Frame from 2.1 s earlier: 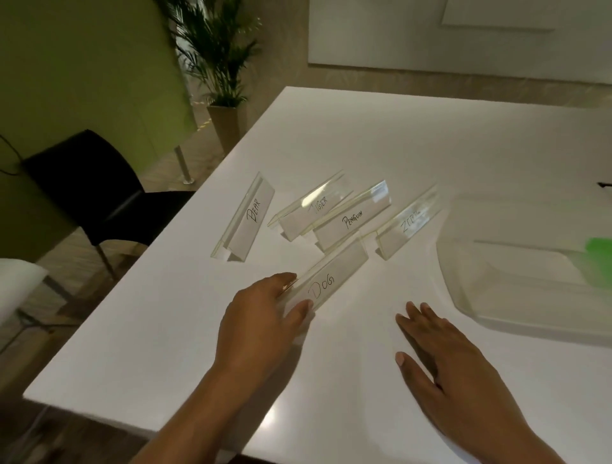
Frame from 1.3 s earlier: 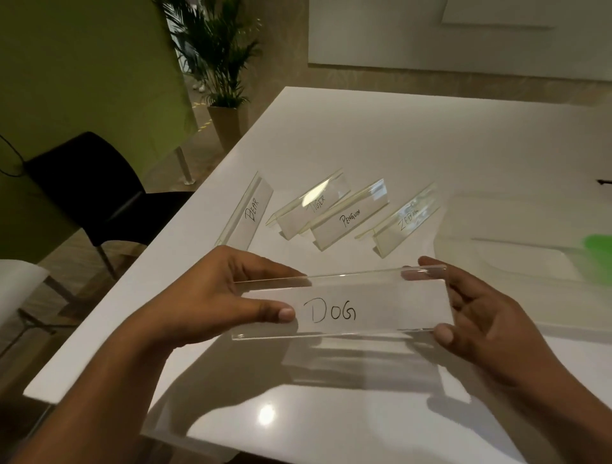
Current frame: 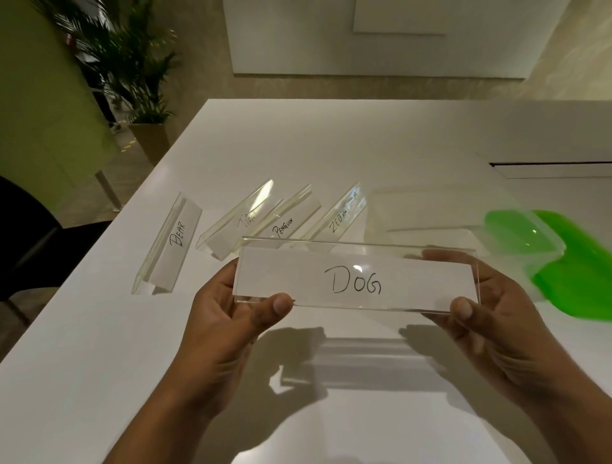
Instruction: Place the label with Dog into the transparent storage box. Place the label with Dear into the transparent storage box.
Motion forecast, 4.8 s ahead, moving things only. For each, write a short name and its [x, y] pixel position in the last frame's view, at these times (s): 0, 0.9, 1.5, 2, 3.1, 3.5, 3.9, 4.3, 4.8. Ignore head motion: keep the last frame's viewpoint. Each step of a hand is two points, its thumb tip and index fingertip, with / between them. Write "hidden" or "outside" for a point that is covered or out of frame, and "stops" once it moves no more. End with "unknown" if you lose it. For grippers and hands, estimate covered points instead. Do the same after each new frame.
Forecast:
clear acrylic Dog label: [356, 277] [410, 265] [449, 210] [431, 236] [429, 241] stops
left hand: [289, 299]/[279, 252] [360, 314]/[322, 221] [297, 318]/[277, 280] [298, 317]/[277, 281] [297, 319]/[276, 283] [294, 320]/[272, 276] [270, 323]/[258, 277] [163, 254]/[142, 241] [143, 256]/[129, 249]
right hand: [465, 305]/[425, 253] [429, 308]/[408, 242] [458, 236]/[447, 198] [441, 250]/[425, 220] [402, 171]/[406, 160] [308, 331]/[307, 287] [303, 328]/[307, 282] [302, 332]/[306, 287] [306, 332]/[307, 285]

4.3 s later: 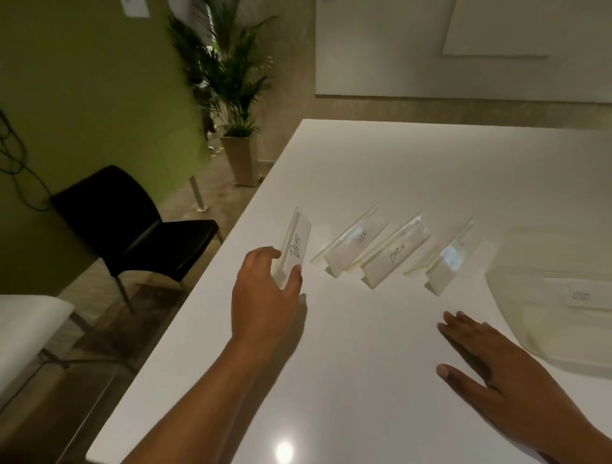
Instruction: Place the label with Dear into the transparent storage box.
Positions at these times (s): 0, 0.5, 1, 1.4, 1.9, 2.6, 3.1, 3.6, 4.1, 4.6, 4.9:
clear acrylic Dear label: [293, 249] [283, 252] [236, 295] [302, 360] [436, 378] [531, 312] [519, 319] [574, 371] outside outside [611, 311]
left hand: [299, 266]/[280, 251] [277, 264]/[263, 256] [209, 307]/[203, 296] [254, 363]/[259, 343] [370, 352]/[378, 337] [449, 290]/[423, 259] [473, 324]/[439, 280] [553, 376]/[496, 309] [516, 323]/[483, 265] [425, 348]/[393, 305] [424, 350]/[396, 310]
right hand: [440, 371]/[433, 321] [436, 371]/[433, 319] [447, 375]/[434, 324] [464, 378]/[449, 325] [606, 437]/[507, 353] outside outside/[607, 306] outside/[598, 337] outside outside outside/[606, 296]

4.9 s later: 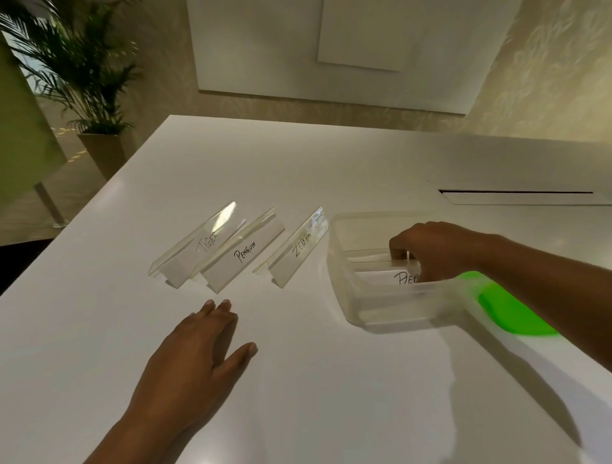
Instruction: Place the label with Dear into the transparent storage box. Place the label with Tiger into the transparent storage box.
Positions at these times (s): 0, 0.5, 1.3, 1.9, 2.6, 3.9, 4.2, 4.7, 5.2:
clear acrylic Dear label: [404, 275] [397, 281] [401, 290] stops
clear acrylic Tiger label: [200, 245] [200, 245] [200, 245] [200, 245] [199, 244] [197, 365] [274, 368] [300, 337] [294, 330]
left hand: [251, 346]/[237, 310] [250, 347]/[237, 313] [251, 344]/[235, 309] [247, 334]/[235, 299] [167, 254]/[165, 255] [94, 370]/[107, 341] [183, 373]/[185, 348] [203, 366]/[207, 297] [217, 373]/[215, 314]
right hand: [414, 282]/[402, 263] [404, 287]/[392, 269] [377, 237]/[378, 215] [280, 375]/[276, 317] [280, 378]/[271, 321] [290, 407]/[280, 327] [344, 387]/[322, 343] [366, 347]/[353, 312] [369, 335]/[352, 305]

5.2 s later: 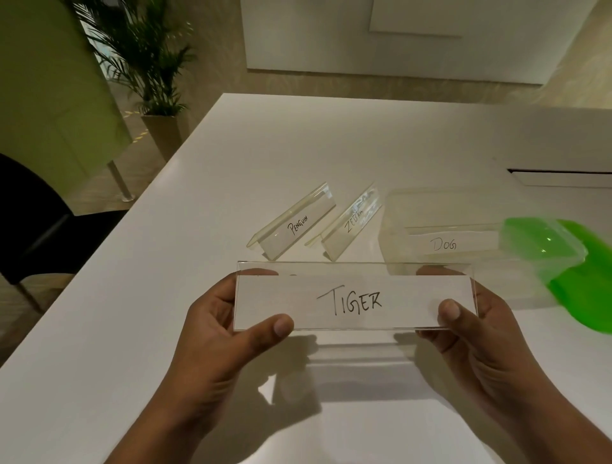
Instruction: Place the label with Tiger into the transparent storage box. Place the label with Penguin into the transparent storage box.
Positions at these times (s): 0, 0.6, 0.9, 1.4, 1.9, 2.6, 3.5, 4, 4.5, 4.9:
clear acrylic Tiger label: [354, 298] [354, 293] [375, 311] [429, 292] [480, 181] [450, 230] [450, 237] stops
left hand: [292, 324]/[282, 275] [292, 317]/[284, 268] [329, 342]/[307, 280] [364, 347]/[343, 250] [297, 310]/[270, 271] [299, 309]/[272, 272] [297, 309]/[268, 274] [289, 297]/[267, 267] [261, 236]/[243, 224] [269, 234]/[258, 224]
right hand: [437, 309]/[416, 278] [450, 305]/[413, 274] [435, 329]/[417, 264] [440, 337]/[424, 265] [484, 219]/[477, 172] [457, 248]/[445, 215] [404, 202]/[405, 185] [331, 340]/[327, 296] stops

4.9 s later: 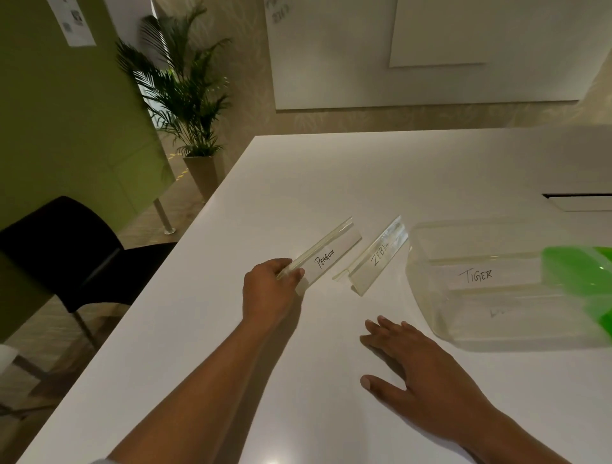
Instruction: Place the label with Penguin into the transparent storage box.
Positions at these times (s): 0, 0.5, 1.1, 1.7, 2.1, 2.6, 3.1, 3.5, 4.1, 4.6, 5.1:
clear acrylic Penguin label: [322, 256] [255, 276] [265, 340] [345, 347] [357, 344] [360, 328] [364, 333] [422, 343] [448, 307] [509, 246] [495, 291]
left hand: [298, 269]/[288, 259] [215, 278]/[211, 272] [203, 337]/[207, 318] [258, 339]/[267, 316] [268, 326]/[264, 298] [292, 351]/[283, 296] [299, 350]/[284, 292] [384, 374]/[352, 292] [406, 377]/[350, 235] [318, 331]/[297, 304] [317, 331]/[297, 302]
right hand: [362, 381]/[355, 332] [362, 382]/[355, 335] [368, 377]/[363, 321] [429, 395]/[405, 318] [449, 386]/[422, 320] [464, 369]/[432, 311] [471, 349]/[434, 297] [434, 386]/[412, 311] [461, 341]/[439, 275] [524, 273]/[501, 228] [512, 302]/[486, 277]

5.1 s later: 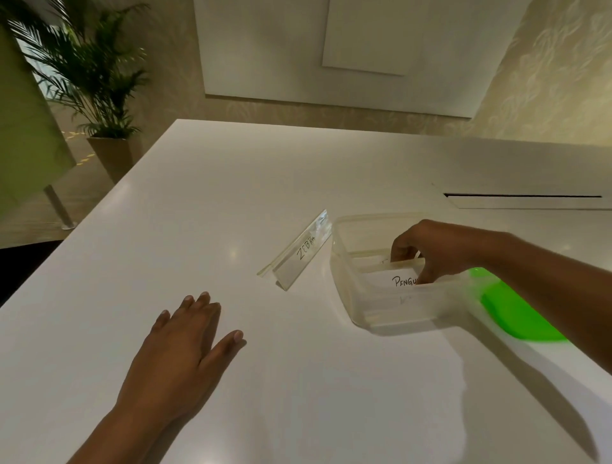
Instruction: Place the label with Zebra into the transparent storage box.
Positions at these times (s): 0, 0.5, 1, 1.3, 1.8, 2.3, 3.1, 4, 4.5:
clear acrylic Zebra label: [301, 250] [301, 250] [301, 250] [301, 250] [304, 246] [231, 266] [242, 368] [260, 304] [274, 305]
left hand: [235, 332]/[216, 302] [232, 330]/[216, 303] [238, 329]/[219, 302] [265, 295]/[247, 266] [284, 261]/[274, 249] [185, 265]/[185, 262] [163, 359]/[166, 347] [170, 337]/[176, 282] [187, 333]/[190, 280]
right hand: [417, 288]/[397, 266] [383, 253]/[382, 235] [286, 391]/[280, 352] [284, 383]/[278, 348] [283, 384]/[277, 347] [287, 385]/[278, 352] [299, 399]/[290, 333] [343, 344]/[336, 250] [338, 285]/[319, 267]

